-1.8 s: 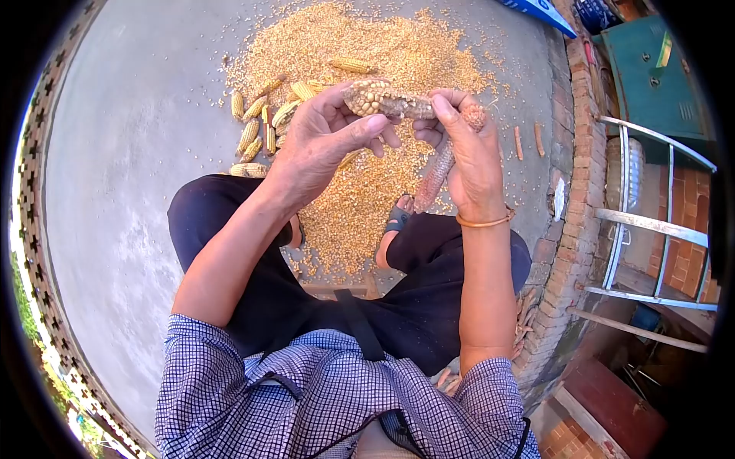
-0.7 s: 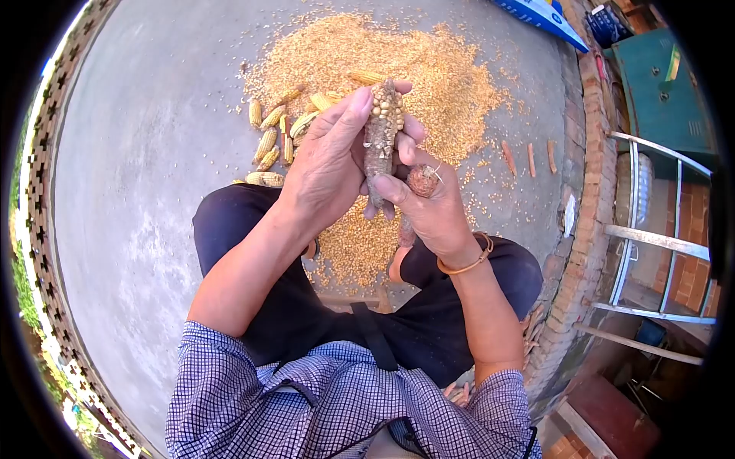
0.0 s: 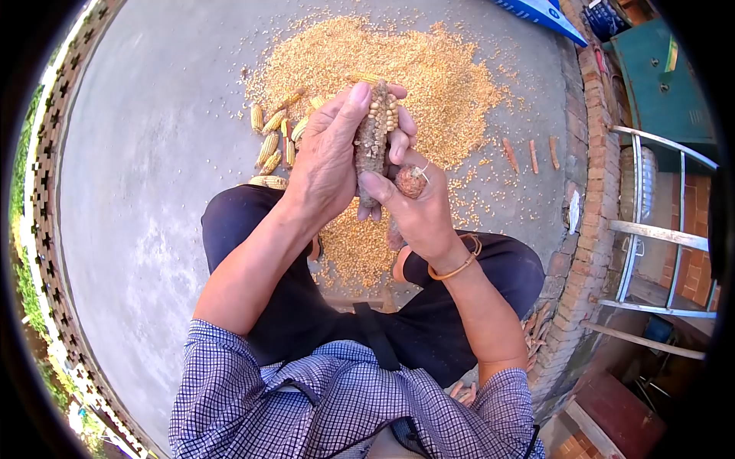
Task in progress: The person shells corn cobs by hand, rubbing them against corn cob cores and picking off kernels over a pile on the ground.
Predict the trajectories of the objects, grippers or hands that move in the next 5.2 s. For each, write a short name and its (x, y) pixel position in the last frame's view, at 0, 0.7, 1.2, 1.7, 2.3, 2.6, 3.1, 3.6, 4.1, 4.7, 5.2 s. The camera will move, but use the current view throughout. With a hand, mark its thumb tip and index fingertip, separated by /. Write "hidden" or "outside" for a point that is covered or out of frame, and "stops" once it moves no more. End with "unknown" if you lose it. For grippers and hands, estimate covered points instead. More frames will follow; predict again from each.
greyish corn cob with few kernels: (374, 140) (379, 139) (386, 131) (388, 126) (386, 130) (392, 125) (383, 131) (384, 141) (387, 149) (389, 156) (386, 156)
bare reddish cob core: (408, 194) (408, 194) (419, 200) (425, 187) (424, 185) (427, 194) (411, 187) (401, 195) (402, 195) (405, 192) (407, 189)
left hand: (359, 86)/(404, 93) (370, 90)/(403, 77) (372, 96)/(401, 73) (385, 108)/(399, 84) (382, 104)/(401, 86) (380, 104)/(402, 85) (366, 96)/(403, 88) (386, 113)/(410, 88) (389, 117)/(424, 115) (386, 127)/(418, 127) (388, 128)/(425, 124)
right hand: (363, 180)/(369, 173) (368, 171)/(369, 163) (386, 168)/(376, 158) (381, 163)/(387, 124) (377, 167)/(383, 138) (394, 162)/(383, 145) (370, 173)/(377, 156) (363, 180)/(374, 164) (362, 184)/(370, 174) (363, 185)/(375, 178) (364, 187)/(381, 179)

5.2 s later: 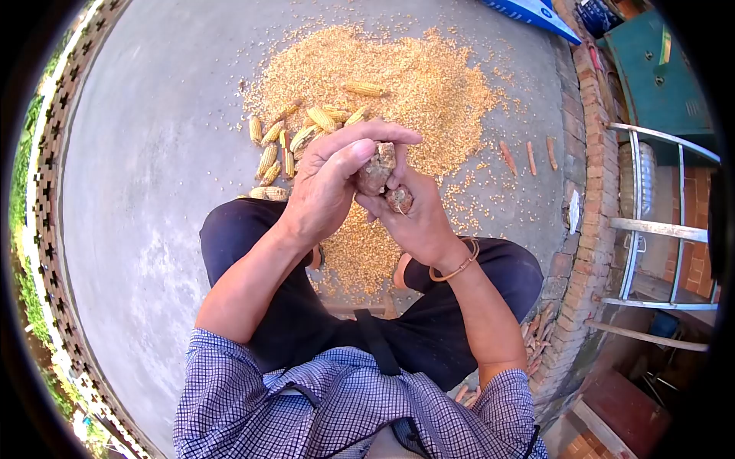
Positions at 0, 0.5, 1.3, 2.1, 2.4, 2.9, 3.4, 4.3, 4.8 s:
greyish corn cob with few kernels: (376, 169) (385, 154) (382, 158) (378, 159) (373, 176) (381, 181) (363, 155) (359, 161) (350, 164)
bare reddish cob core: (399, 200) (409, 193) (396, 200) (399, 200) (400, 207) (405, 213) (395, 210) stops
left hand: (373, 144)/(412, 136) (376, 153)/(398, 118) (393, 156)/(407, 142) (397, 156)/(405, 136) (377, 130)/(401, 131) (407, 188)/(415, 126) (383, 161)/(378, 93) (348, 116)/(381, 103) (360, 128)/(378, 118)
right hand: (357, 199)/(374, 191) (362, 190)/(367, 171) (353, 204)/(359, 179) (358, 199)/(360, 180) (357, 200)/(357, 178) (368, 199)/(368, 153) (359, 196)/(346, 176) (353, 197)/(355, 191) (351, 199)/(352, 194)

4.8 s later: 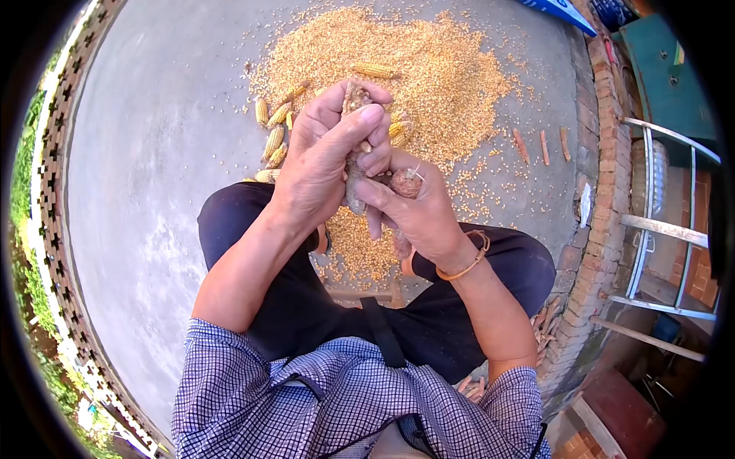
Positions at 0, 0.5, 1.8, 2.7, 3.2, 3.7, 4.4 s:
greyish corn cob with few kernels: (357, 145) (364, 146) (385, 126) (379, 150) (375, 143) (375, 135) (581, 200)
bare reddish cob core: (404, 202) (403, 201) (412, 185) (408, 192) (409, 189) (414, 191) (587, 235)
left hand: (369, 105)/(389, 95) (385, 109)/(397, 77) (387, 141)/(377, 93) (376, 127)/(413, 99) (362, 112)/(397, 86) (357, 94)/(400, 81) (342, 85)/(407, 81)
right hand: (359, 183)/(360, 178) (364, 181)/(365, 176) (364, 184)/(367, 163) (358, 196)/(362, 177) (358, 192)/(356, 185) (365, 182)/(365, 179) (571, 221)/(574, 228)

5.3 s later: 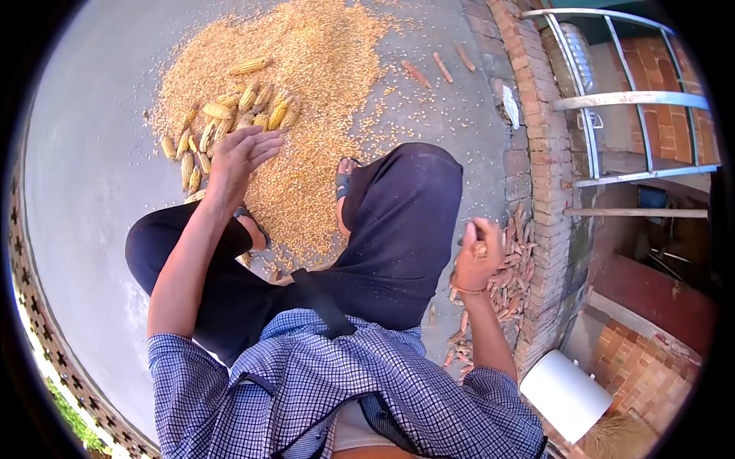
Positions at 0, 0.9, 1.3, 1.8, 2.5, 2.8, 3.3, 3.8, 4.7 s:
bare reddish cob core: (480, 249) (432, 276) (436, 274) (440, 275) (439, 274) (437, 273) (436, 272) (436, 271) (483, 183)
plump yellow corn cob: hidden hidden hidden hidden hidden hidden (280, 158) (309, 154) (281, 40)
slender yellow corn cob: (273, 147) (273, 147) (273, 147) (282, 144) (273, 132) (269, 111) (260, 104) stops
left hand: (252, 133)/(264, 127) (288, 144)/(282, 143) (276, 165)/(273, 162) (290, 161)/(279, 151) (280, 154)/(270, 155) (271, 134)/(273, 141) (280, 166)/(281, 170) (306, 163)/(304, 162) (263, 51)/(296, 55)
right hand: (468, 228)/(474, 222) (428, 246)/(428, 238) (434, 248)/(434, 238) (437, 256)/(439, 243) (438, 252)/(440, 243) (438, 252)/(439, 241) (437, 251)/(438, 239) (437, 250)/(439, 238) (468, 139)/(483, 122)

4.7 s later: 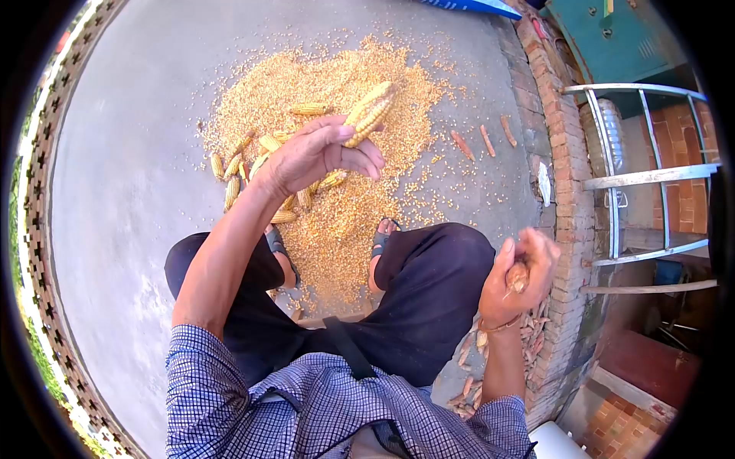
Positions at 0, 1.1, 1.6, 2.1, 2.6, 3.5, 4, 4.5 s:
bare reddish cob core: (517, 278) (360, 172) (342, 167) (353, 169) (352, 182) (358, 181) (345, 162) (350, 186)
plump yellow corn cob: (369, 115) (292, 160) (287, 167) (321, 190) (311, 172) (327, 175) (336, 156) (320, 169)
left hand: (354, 124)/(378, 130) (262, 148)/(321, 159) (259, 147)/(318, 158) (337, 208)/(334, 160) (289, 150)/(332, 178) (310, 153)/(348, 166) (328, 158)/(339, 145) (301, 150)/(332, 165)
right hand: (512, 239)/(527, 228) (350, 109)/(343, 105) (327, 117)/(323, 114) (314, 141)/(328, 149) (341, 119)/(325, 129) (350, 112)/(340, 130) (313, 143)/(328, 127) (336, 125)/(326, 127)

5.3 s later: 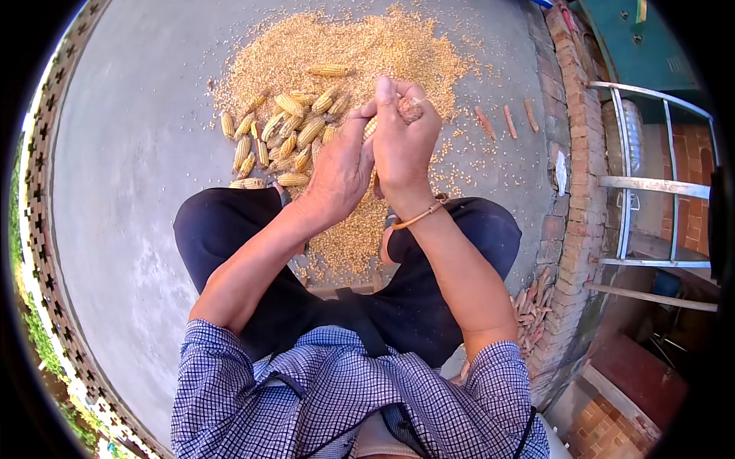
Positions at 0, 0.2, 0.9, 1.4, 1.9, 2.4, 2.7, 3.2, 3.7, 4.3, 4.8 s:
bare reddish cob core: (405, 117) (417, 112) (413, 105) (393, 139) (384, 138) (407, 100) (403, 89) (366, 122) (379, 124) (375, 128) (386, 124)
plump yellow corn cob: (371, 129) (374, 129) (376, 120) (365, 120) (364, 105) (365, 129) (359, 113) (357, 99) (355, 117) (362, 98) (358, 122)
left hand: (378, 133)/(375, 111) (383, 137)/(384, 105) (373, 124)/(379, 98) (374, 137)/(367, 119) (356, 118)/(367, 116) (372, 142)/(364, 106) (343, 113)/(371, 131) (347, 113)/(368, 117) (340, 109)/(359, 116) (353, 111)/(363, 103) (345, 106)/(368, 113)
right hand: (379, 79)/(375, 92) (397, 73)/(384, 91) (396, 67)/(384, 86) (385, 75)/(372, 85) (386, 69)/(371, 68) (380, 67)/(375, 87) (377, 62)/(360, 79) (320, 108)/(354, 63) (339, 97)/(356, 70) (340, 98)/(365, 72) (360, 78)/(359, 66)

